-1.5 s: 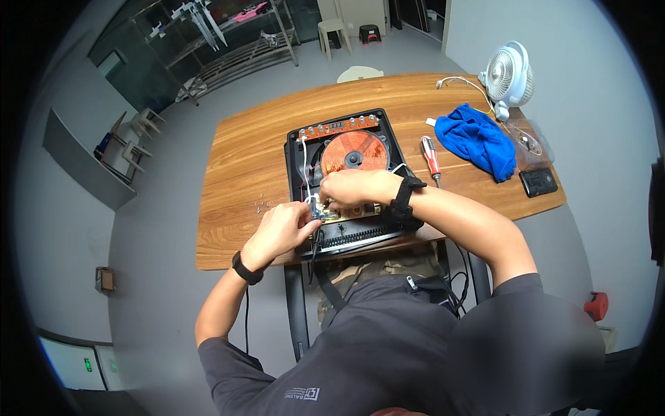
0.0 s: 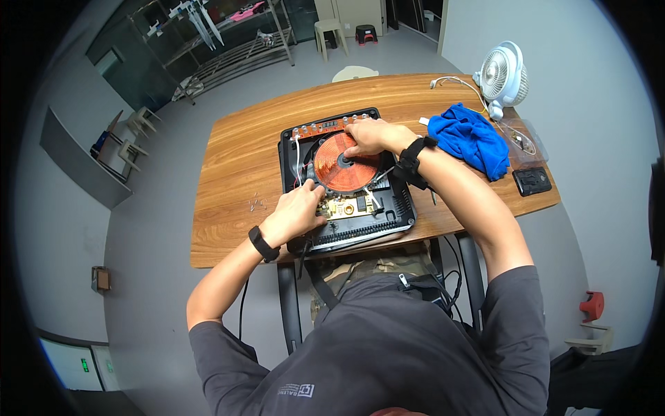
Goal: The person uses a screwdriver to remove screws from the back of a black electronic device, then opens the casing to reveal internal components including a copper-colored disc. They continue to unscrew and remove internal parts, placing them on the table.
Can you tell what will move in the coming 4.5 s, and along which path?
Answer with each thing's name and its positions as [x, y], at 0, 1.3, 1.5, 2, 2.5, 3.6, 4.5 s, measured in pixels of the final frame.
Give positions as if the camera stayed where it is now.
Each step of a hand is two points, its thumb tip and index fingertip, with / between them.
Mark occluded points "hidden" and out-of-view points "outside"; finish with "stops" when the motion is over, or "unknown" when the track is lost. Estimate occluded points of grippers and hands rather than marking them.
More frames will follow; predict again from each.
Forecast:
copper coil disc with attached circuit board: [345, 164] [351, 166] [350, 162] [289, 177] [229, 200] [230, 211] [233, 210]
left hand: [322, 218]/[320, 195] [321, 223]/[313, 198] [317, 223]/[308, 198] [262, 243]/[257, 213] [215, 250]/[210, 227] [216, 262]/[216, 235] [221, 263]/[214, 235]
right hand: [346, 154]/[353, 133] [352, 130]/[362, 131] [349, 125]/[358, 128] [291, 134]/[301, 137] [240, 167]/[243, 168] [239, 184]/[241, 187] [241, 185]/[243, 182]

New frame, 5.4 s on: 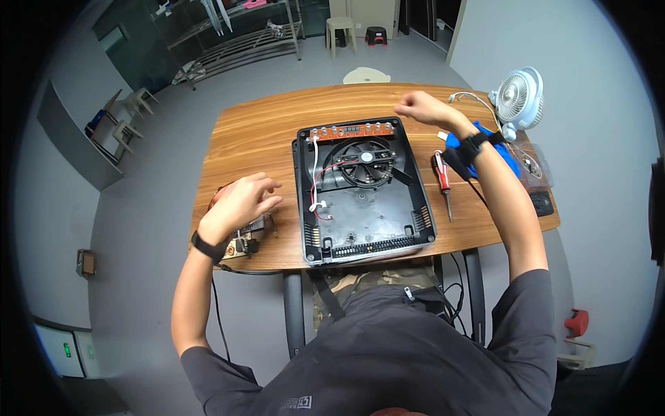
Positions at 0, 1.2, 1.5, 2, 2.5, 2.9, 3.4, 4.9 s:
red and white screwdriver: [442, 176] [455, 165] [471, 106] [415, 118] [415, 120] [412, 116] [416, 115] [410, 113]
left hand: [276, 199]/[274, 186] [357, 165]/[362, 153] [355, 165]/[364, 150] [356, 164]/[365, 150] [356, 166]/[364, 151] [355, 167]/[364, 152] [363, 164]/[366, 149] [402, 134]/[394, 120]
right hand: [392, 110]/[403, 115] [445, 144]/[452, 148] [468, 87]/[473, 89] [397, 102]/[409, 93] [398, 106]/[410, 96] [387, 102]/[406, 96] [391, 107]/[411, 102] [392, 113]/[403, 101]

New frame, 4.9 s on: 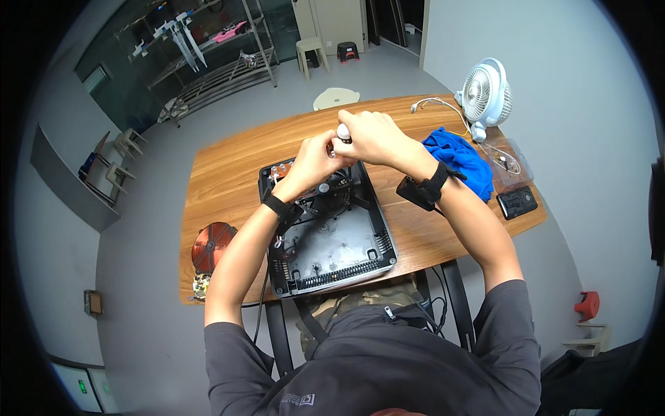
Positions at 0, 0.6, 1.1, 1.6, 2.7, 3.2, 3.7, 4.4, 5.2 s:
red and white screwdriver: [343, 145] [346, 139] [338, 141] [340, 139] [338, 141] [339, 139] [339, 136] [332, 137] [331, 137]
left hand: [353, 160]/[344, 147] [354, 158]/[346, 149] [351, 160]/[340, 152] [348, 159]/[344, 158] [352, 162]/[346, 164] [351, 159]/[342, 155] [351, 159]/[342, 155] [342, 157]/[339, 155] [347, 159]/[337, 157]

